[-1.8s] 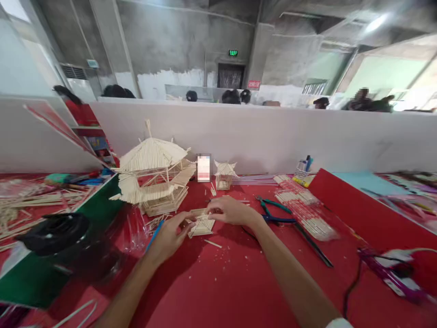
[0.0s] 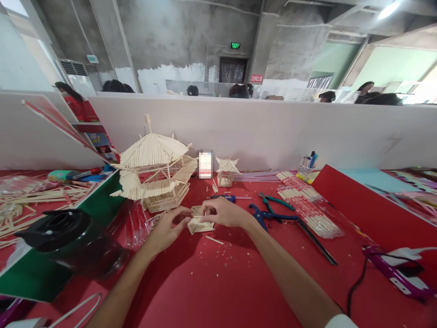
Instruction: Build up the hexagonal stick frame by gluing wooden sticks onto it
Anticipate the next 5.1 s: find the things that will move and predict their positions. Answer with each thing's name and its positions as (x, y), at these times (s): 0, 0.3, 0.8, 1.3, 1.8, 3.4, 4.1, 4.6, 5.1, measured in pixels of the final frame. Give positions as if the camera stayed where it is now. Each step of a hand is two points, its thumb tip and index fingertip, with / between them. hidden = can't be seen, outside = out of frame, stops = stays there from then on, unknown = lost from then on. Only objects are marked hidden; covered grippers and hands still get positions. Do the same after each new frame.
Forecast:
long thin wooden stick: (200, 217) (191, 213) (168, 244) (176, 240) (176, 240) (170, 266) (171, 272) stops
blue-handled cutting shears: (262, 220) (262, 220) (262, 220) (269, 231) (245, 216) hidden (199, 234) stops
left hand: (192, 218)/(194, 216) (192, 213)/(191, 215) (185, 205)/(187, 210) (189, 209)/(192, 207) (189, 208)/(192, 209) (192, 212)/(194, 221) stops
right hand: (201, 221)/(204, 220) (185, 218)/(196, 216) (233, 208)/(234, 203) (261, 229)/(265, 213) (241, 201)/(234, 202) unknown

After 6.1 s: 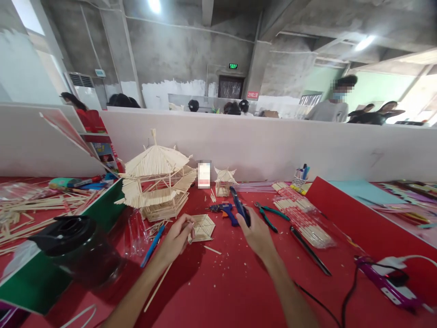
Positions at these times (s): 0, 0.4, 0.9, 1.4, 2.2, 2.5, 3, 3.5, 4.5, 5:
long thin wooden stick: (166, 272) (191, 275) (203, 238) (207, 226) (208, 239) stops
blue-handled cutting shears: (240, 208) (258, 226) (259, 230) stops
left hand: (195, 222)/(195, 224) (196, 225)/(189, 230) (183, 213)/(178, 216) (191, 222)/(188, 226) (186, 229)/(189, 230) (189, 235)/(193, 232) stops
right hand: (239, 214)/(240, 209) (254, 228)/(260, 220) (217, 230)/(213, 228) (221, 229)/(214, 229) (218, 237)/(217, 241) (218, 239)/(216, 244) (218, 237)/(215, 244) (218, 237)/(215, 245) (219, 238)/(216, 243) (217, 236)/(216, 241)

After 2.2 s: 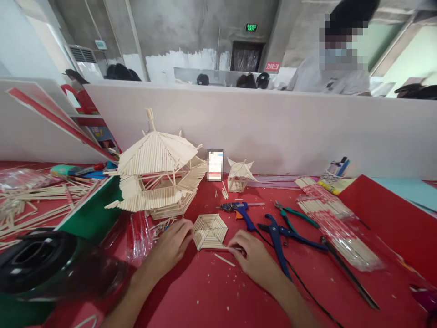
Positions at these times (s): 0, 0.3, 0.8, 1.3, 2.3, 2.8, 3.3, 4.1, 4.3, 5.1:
long thin wooden stick: (220, 249) (219, 248) (220, 248) (220, 247) (220, 247) (220, 246) (222, 246) (225, 243) (226, 240) (222, 246)
left hand: (194, 235)/(197, 235) (197, 240)/(202, 236) (197, 240)/(202, 238) (197, 241)/(202, 236) (198, 238)/(200, 237) (198, 239)/(201, 237) (198, 240)/(201, 239) (201, 247)/(202, 237) stops

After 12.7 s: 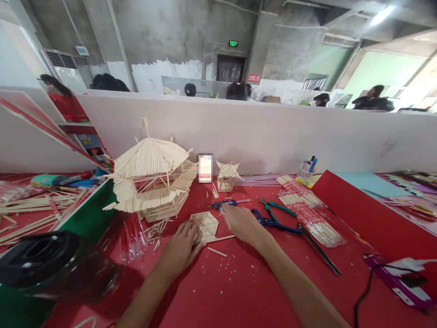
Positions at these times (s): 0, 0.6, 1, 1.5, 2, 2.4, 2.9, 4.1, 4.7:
blue marker pen: (223, 210) (236, 213) (229, 233) (237, 231) (232, 232) (231, 232) (232, 232) (233, 242) (231, 243)
left hand: (204, 240)/(202, 228) (203, 240)/(202, 228) (204, 241)/(203, 226) (204, 240)/(203, 226) (204, 241)/(203, 226) (204, 241)/(203, 226) (204, 241)/(203, 226) (204, 241)/(203, 225) (200, 242)/(201, 246)
right hand: (223, 213)/(224, 215) (242, 227)/(227, 210) (231, 220)/(222, 216) (224, 232)/(224, 234) (225, 233)/(222, 234) (224, 234)/(222, 235) (224, 233)/(222, 235) (224, 239)/(218, 239) (222, 237)/(219, 239)

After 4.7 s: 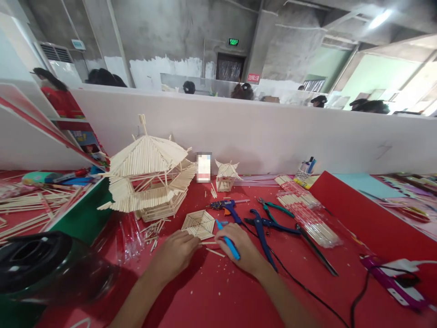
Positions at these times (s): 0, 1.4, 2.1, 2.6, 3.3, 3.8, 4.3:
long thin wooden stick: (210, 243) (210, 260) (210, 260) (210, 260) (210, 260) (210, 260) (201, 266)
blue marker pen: (229, 243) (235, 237) (235, 233) (230, 234) (225, 237) (216, 242) (169, 226)
small blue pen cap: (225, 223) (198, 234) (197, 231) (198, 228) (197, 236) (195, 240) (181, 221)
left hand: (198, 243)/(199, 247) (200, 238)/(203, 235) (199, 234)/(199, 234) (197, 233)/(196, 231) (202, 237)/(201, 236) (201, 240)/(197, 242) (154, 232)/(157, 232)
right hand: (221, 238)/(217, 240) (223, 233)/(214, 231) (228, 227)/(226, 231) (226, 230)/(221, 232) (221, 233)/(219, 235) (214, 241)/(209, 238) (208, 263)/(210, 263)

